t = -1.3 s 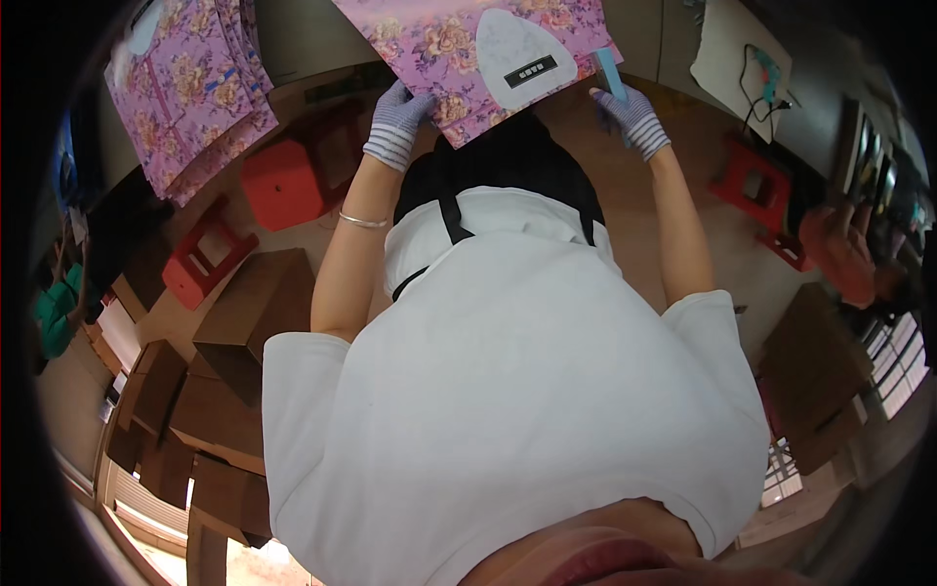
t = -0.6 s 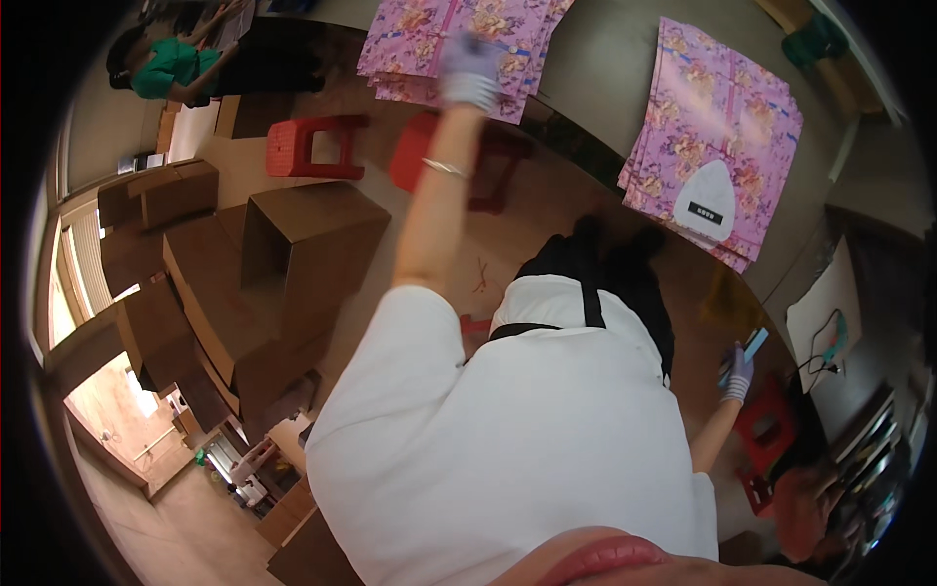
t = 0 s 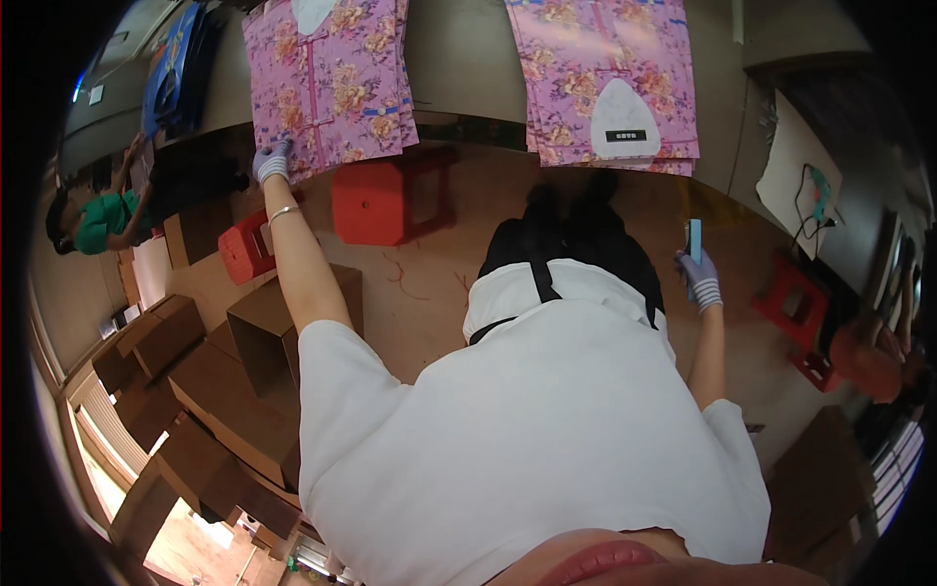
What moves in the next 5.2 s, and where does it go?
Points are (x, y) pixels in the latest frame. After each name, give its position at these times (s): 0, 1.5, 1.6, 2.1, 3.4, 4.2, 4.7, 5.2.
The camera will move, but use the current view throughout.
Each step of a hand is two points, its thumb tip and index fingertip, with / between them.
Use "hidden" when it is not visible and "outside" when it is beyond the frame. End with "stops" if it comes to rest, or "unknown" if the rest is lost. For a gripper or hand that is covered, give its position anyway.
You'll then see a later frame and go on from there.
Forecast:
light blue stapler: (694, 242) (618, 198) (614, 194) (601, 180) (688, 238) (639, 240) (622, 218) (694, 189)
pink floral paper shirt: (329, 76) (618, 114) (617, 113) (622, 121) (592, 137) (616, 133) (619, 135) (597, 125)
left hand: (286, 143)/(267, 151) (568, 163)/(561, 148) (565, 160)/(557, 143) (564, 165)/(557, 147) (461, 111)/(480, 111) (583, 173)/(578, 172) (582, 175)/(577, 174) (550, 166)/(551, 162)
right hand: (679, 253)/(682, 254) (603, 212)/(606, 211) (600, 208)/(603, 207) (583, 196)/(592, 208) (683, 243)/(676, 240) (631, 270)/(637, 254) (609, 244)/(618, 246) (679, 208)/(687, 225)

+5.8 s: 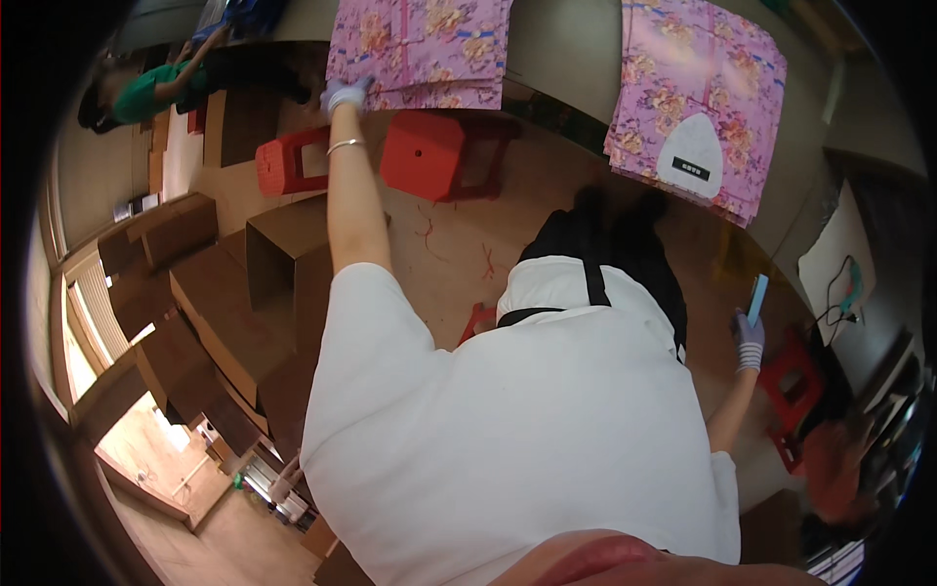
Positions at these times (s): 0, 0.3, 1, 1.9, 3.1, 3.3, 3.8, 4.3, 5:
light blue stapler: (757, 300) (743, 282) (682, 240) (693, 251) (698, 268) (676, 263) (672, 247) (749, 256) (773, 298)
pink floral paper shirt: (417, 26) (451, 20) (725, 154) (687, 148) (693, 159) (695, 159) (700, 163) (694, 149) (725, 122)
left hand: (361, 80)/(334, 85) (365, 94)/(364, 88) (654, 188)/(656, 190) (660, 214)/(667, 208) (646, 188)/(645, 177) (650, 191)/(651, 180) (663, 197)/(664, 184) (644, 176)/(647, 165) (388, 93)/(351, 97)
right hand: (739, 309)/(741, 315) (726, 297)/(736, 300) (666, 262)/(663, 256) (680, 268)/(682, 267) (675, 286)/(679, 281) (658, 284)/(663, 277) (654, 263)/(658, 268) (730, 265)/(729, 279) (757, 304)/(756, 300)

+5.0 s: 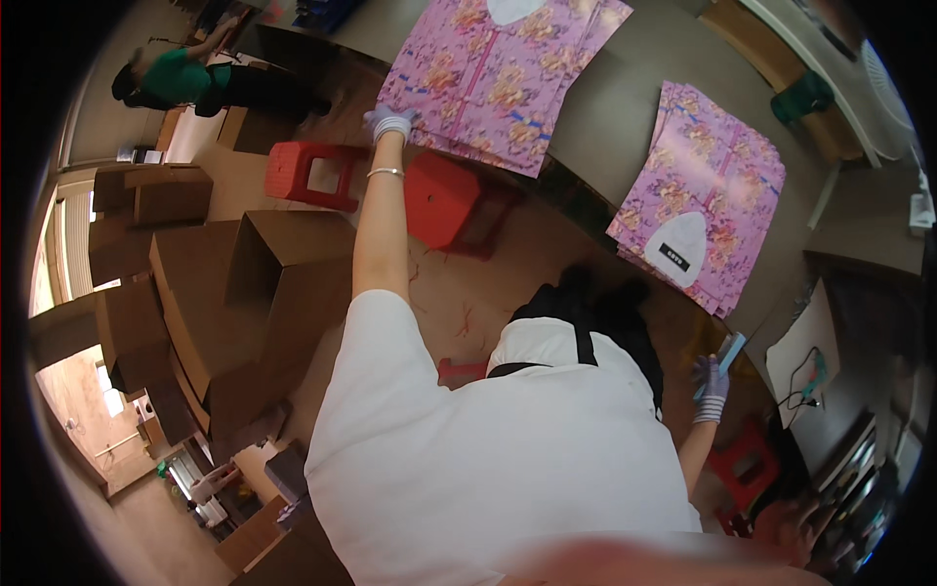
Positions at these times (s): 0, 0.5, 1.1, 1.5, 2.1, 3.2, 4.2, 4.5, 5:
light blue stapler: (729, 353) (723, 342) (710, 340) (643, 258) (654, 294) (681, 330) (604, 304) (593, 316) (542, 287)
pink floral paper shirt: (483, 73) (495, 72) (706, 194) (685, 171) (697, 173) stops
pink floral paper shirt: hidden hidden (490, 90) (490, 90) (490, 90) (490, 90) (499, 237) (499, 235) (397, 263)
left hand: (419, 114)/(387, 108) (396, 113)/(388, 110) (639, 237)/(646, 229) (626, 210)/(624, 205) (518, 126)/(520, 97) (517, 324)/(516, 321) (501, 268)/(499, 268) (504, 264)/(503, 261) (341, 319)/(336, 305)
right hand: (713, 357)/(712, 356) (706, 344)/(705, 344) (687, 340)/(688, 339) (629, 273)/(627, 270) (639, 300)/(635, 300) (672, 346)/(675, 348) (596, 310)/(605, 296) (594, 324)/(601, 310) (542, 314)/(541, 304)

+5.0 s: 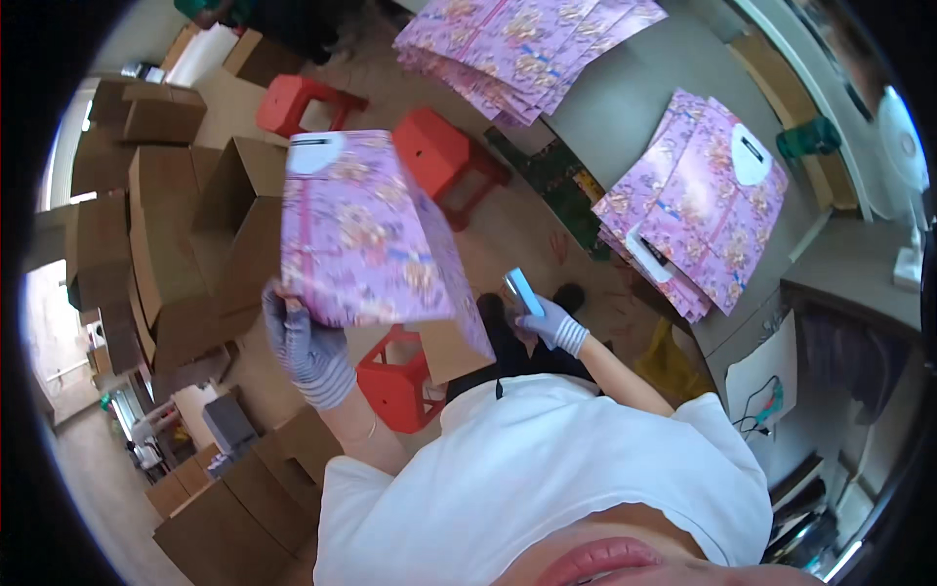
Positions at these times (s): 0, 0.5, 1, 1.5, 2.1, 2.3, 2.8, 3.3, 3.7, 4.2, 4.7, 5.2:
light blue stapler: (524, 293) (585, 323) (637, 351) (680, 374) (711, 310) (725, 277) (614, 312) (622, 277) (658, 303) (661, 296) (647, 327) (629, 323)
pink floral paper shirt: (373, 237) (605, 219) (708, 310) (704, 265) (698, 256) (692, 241) (681, 236) (682, 239) (654, 216) (655, 216) (671, 219) (667, 204)
left hand: (297, 300)/(295, 281) (810, 305)/(837, 297) (656, 321)/(664, 315) (623, 211)/(611, 203) (580, 245)/(574, 244) (584, 249)/(583, 251) (600, 251)/(596, 257) (602, 254)/(602, 257) (553, 211)/(562, 213) (604, 246)/(604, 255) (612, 242)/(613, 243) (611, 240)/(614, 242)
right hand: (520, 322)/(519, 311) (615, 275)/(610, 240) (690, 368)/(686, 351) (670, 360)/(668, 359) (686, 310)/(704, 325) (708, 287)/(728, 301) (596, 318)/(604, 314) (600, 279)/(599, 290) (633, 307)/(640, 312) (636, 303)/(647, 303) (621, 323)/(616, 322) (609, 335)/(613, 336)

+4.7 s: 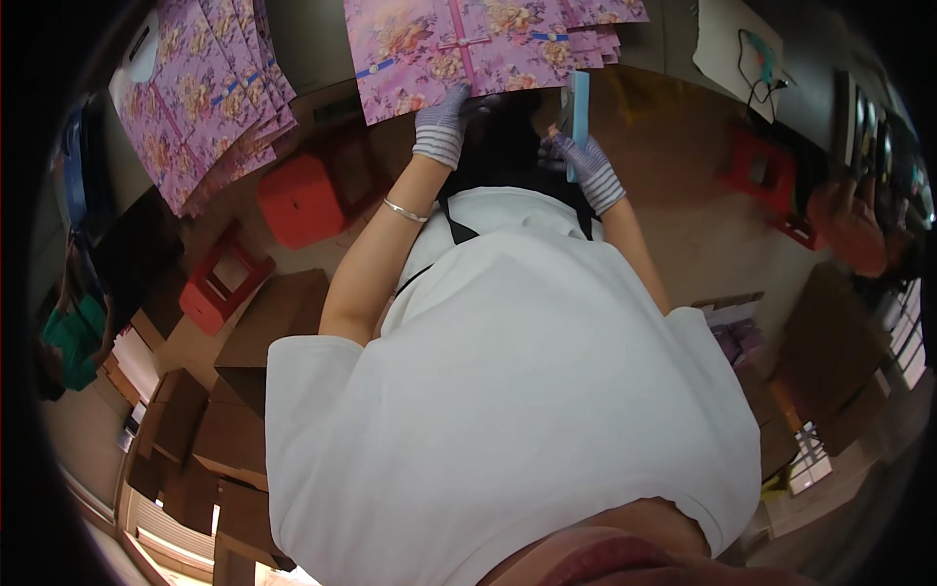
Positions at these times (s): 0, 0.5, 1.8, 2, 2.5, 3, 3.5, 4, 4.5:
light blue stapler: (577, 111) (559, 126) (582, 77) (568, 135) (522, 118) (593, 92) outside hidden (752, 32)
pink floral paper shirt: (609, 9) (609, 9) (609, 9) (609, 9) (609, 9) (609, 9) outside outside outside
pink floral paper shirt: (458, 32) (437, 29) (485, 22) (488, 18) (492, 20) (442, 36) (400, 55) outside (426, 37)
left hand: (462, 87)/(467, 85) (459, 90)/(465, 84) (482, 91)/(481, 95) (476, 81)/(476, 85) (475, 82)/(476, 82) (413, 117)/(418, 106) (352, 159)/(356, 140) (434, 63)/(434, 55) (483, 70)/(498, 76)
right hand: (551, 136)/(549, 135) (555, 155)/(561, 148) (551, 100)/(555, 94) (558, 171)/(560, 157) (511, 151)/(527, 158) (580, 118)/(592, 128) (645, 7)/(643, 16) unknown

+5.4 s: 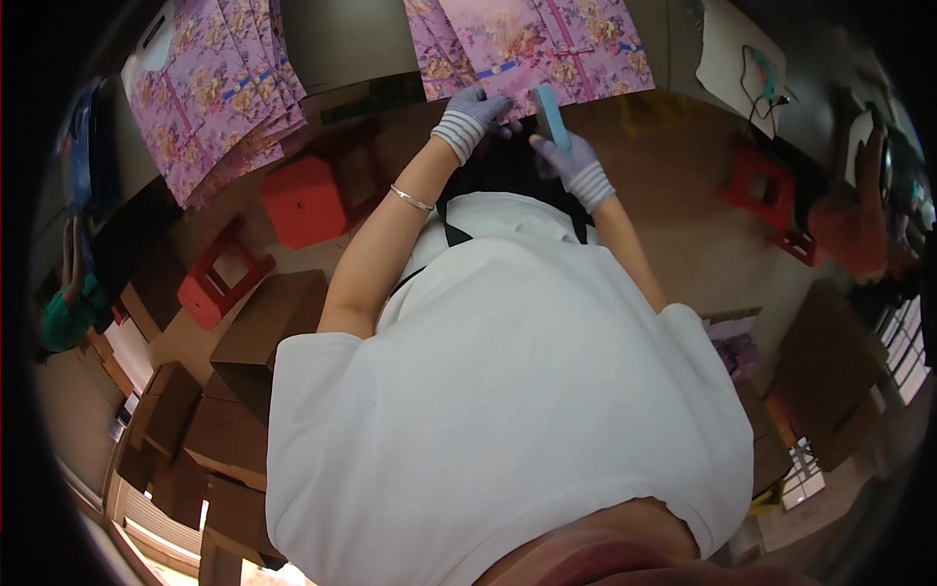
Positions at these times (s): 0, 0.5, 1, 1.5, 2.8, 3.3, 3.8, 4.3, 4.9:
light blue stapler: (550, 117) (605, 105) (667, 155) (594, 125) (501, 131) (593, 87) (697, 138) (667, 130) (558, 151)
pink floral paper shirt: (549, 32) (519, 33) (483, 47) (464, 48) (478, 41) (463, 40) outside outside hidden
pink floral paper shirt: (193, 105) (193, 105) (193, 105) (193, 105) (193, 105) (193, 105) (193, 105) (212, 104) (494, 32)
left hand: (510, 97)/(507, 97) (456, 101)/(474, 92) (399, 84)/(405, 82) (357, 74)/(398, 49) (451, 100)/(447, 88) (420, 106)/(420, 91) (295, 75)/(282, 74) (190, 220)/(185, 225) (450, 112)/(450, 98)
right hand: (532, 141)/(538, 148) (585, 122)/(586, 134) (642, 158)/(634, 156) (579, 133)/(569, 128) (492, 157)/(511, 160) (577, 108)/(590, 129) (676, 142)/(677, 153) (645, 142)/(648, 144) (541, 180)/(550, 156)

